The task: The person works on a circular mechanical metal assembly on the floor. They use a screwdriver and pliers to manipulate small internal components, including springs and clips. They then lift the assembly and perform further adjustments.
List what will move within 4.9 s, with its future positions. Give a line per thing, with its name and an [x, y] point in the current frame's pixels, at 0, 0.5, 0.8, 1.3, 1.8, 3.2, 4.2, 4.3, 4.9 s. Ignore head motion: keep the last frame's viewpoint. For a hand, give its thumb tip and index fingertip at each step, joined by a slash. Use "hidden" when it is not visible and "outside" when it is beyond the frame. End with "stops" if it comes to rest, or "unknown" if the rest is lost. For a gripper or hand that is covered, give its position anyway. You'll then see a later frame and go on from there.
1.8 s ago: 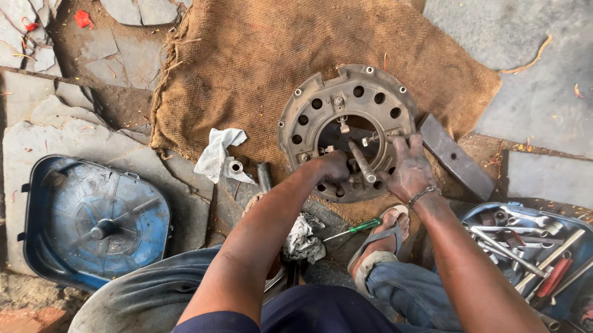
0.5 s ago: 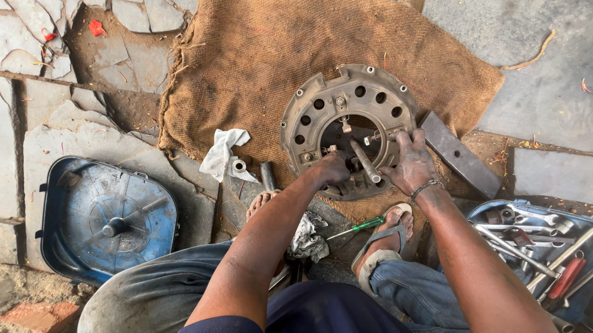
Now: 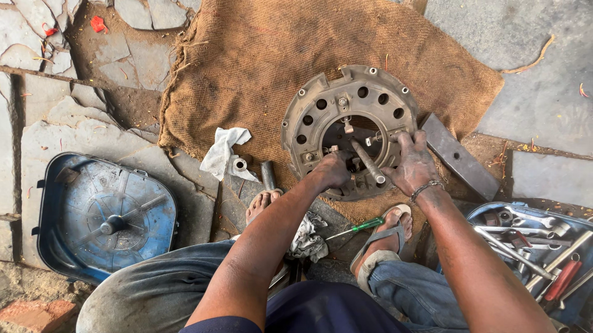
round metal clutch pressure plate assembly: [350, 133] [350, 132] [350, 131] [353, 129] [352, 127] [347, 138] [375, 191] [376, 195] [382, 196]
left hand: [342, 175]/[341, 167] [347, 183]/[347, 160] [342, 179]/[340, 157] [331, 115]/[307, 85] [376, 91]/[349, 58] [376, 100]/[342, 76] [385, 235]/[375, 176] [384, 227]/[371, 173] [386, 225]/[375, 158]
right hand: [381, 174]/[394, 137] [382, 174]/[395, 138] [382, 173]/[395, 138] [368, 191]/[382, 135] [368, 192]/[390, 135] [371, 200]/[380, 148] [382, 241]/[412, 204] [385, 241]/[411, 208] [376, 236]/[387, 206]

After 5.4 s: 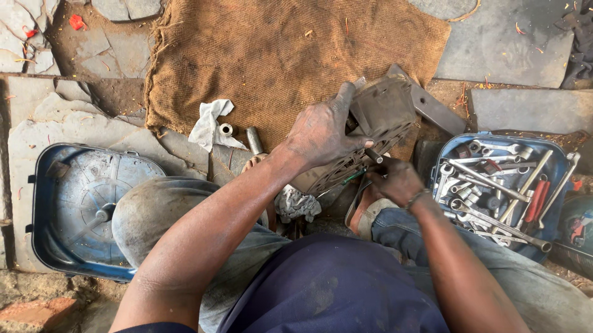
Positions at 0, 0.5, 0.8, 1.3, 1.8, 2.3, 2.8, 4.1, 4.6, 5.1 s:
round metal clutch pressure plate assembly: [361, 134] [358, 133] [357, 133] [356, 133] [358, 127] [350, 135] [355, 130] [347, 138] [345, 134] [352, 129]
green-handled screwdriver: [344, 181] [344, 181] [344, 181] [344, 181] [344, 181] [344, 181] hidden hidden [354, 171] [351, 179]
left hand: [371, 144]/[352, 82] [370, 145]/[353, 76] [370, 145]/[350, 79] [367, 148]/[346, 80] [370, 148]/[347, 83] [365, 147]/[336, 96] [364, 138]/[333, 94] [371, 134]/[347, 85] [368, 134]/[346, 88] [365, 137]/[345, 90]
right hand: [370, 174]/[373, 168] [374, 180]/[375, 174] [370, 181]/[372, 175] [344, 173]/[358, 166] [338, 164]/[349, 152] [356, 173]/[363, 153] [354, 199]/[355, 197] [378, 175]/[373, 176] [355, 180]/[356, 181] [347, 182]/[354, 176]

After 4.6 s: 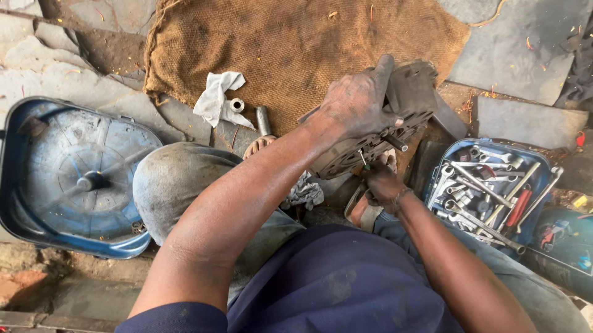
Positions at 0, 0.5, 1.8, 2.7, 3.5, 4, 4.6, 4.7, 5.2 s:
green-handled screwdriver: [365, 164] [369, 164] [410, 158] [406, 166] [396, 161] [405, 151] [398, 162] [397, 159] [374, 170]
left hand: [399, 123]/[384, 74] [397, 125]/[382, 77] [389, 125]/[372, 75] [376, 119]/[359, 70] [373, 116]/[352, 60] [375, 115]/[356, 64] [377, 119]/[358, 66] stops
right hand: [364, 173]/[363, 175] [357, 174]/[365, 169] [399, 172]/[400, 163] [389, 176]/[387, 175] [374, 170]/[380, 181] [375, 163]/[391, 164] [363, 171]/[383, 177] [364, 172]/[387, 178] [347, 181]/[349, 189]

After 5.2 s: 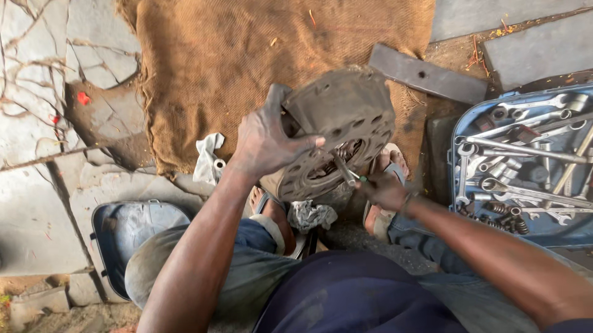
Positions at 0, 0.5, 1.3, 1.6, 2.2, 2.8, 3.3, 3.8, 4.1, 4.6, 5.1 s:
round metal clutch pressure plate assembly: [329, 135] [332, 144] [324, 146] [321, 138] [326, 142] [331, 147] [338, 151] [332, 160] [330, 158] [332, 154] [327, 142]
green-handled screwdriver: [361, 179] [343, 180] [368, 162] [359, 175] [348, 184] [358, 176] [352, 175] [348, 172] [355, 174] [384, 194] [387, 191]
left hand: [324, 145]/[286, 100] [329, 142]/[291, 99] [325, 142]/[286, 97] [321, 138]/[284, 95] [323, 139]/[288, 98] [329, 143]/[292, 100] [329, 142]/[290, 102] [329, 150]/[293, 107] [328, 150]/[293, 108] [326, 147]/[287, 93] [315, 130]/[282, 89]
right hand: [357, 186]/[366, 190] [332, 181]/[328, 187] [384, 172]/[378, 156] [350, 186]/[362, 196] [338, 192]/[337, 201] [361, 178]/[362, 201] [346, 184]/[340, 203] [348, 181]/[342, 203] [358, 179]/[359, 197] [387, 207]/[395, 198] [385, 198]/[391, 194]

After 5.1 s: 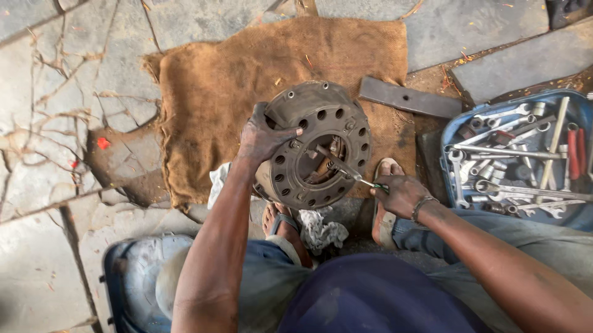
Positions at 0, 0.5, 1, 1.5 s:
green-handled screwdriver: [372, 185] [357, 185] [356, 183] [362, 168]
left hand: [300, 134]/[268, 107] [293, 119]/[265, 106] [299, 127]/[274, 108] [303, 149]/[269, 112]
right hand: [372, 190]/[377, 187] [356, 191]/[365, 195] [357, 187]/[361, 182] [365, 172]/[363, 165]

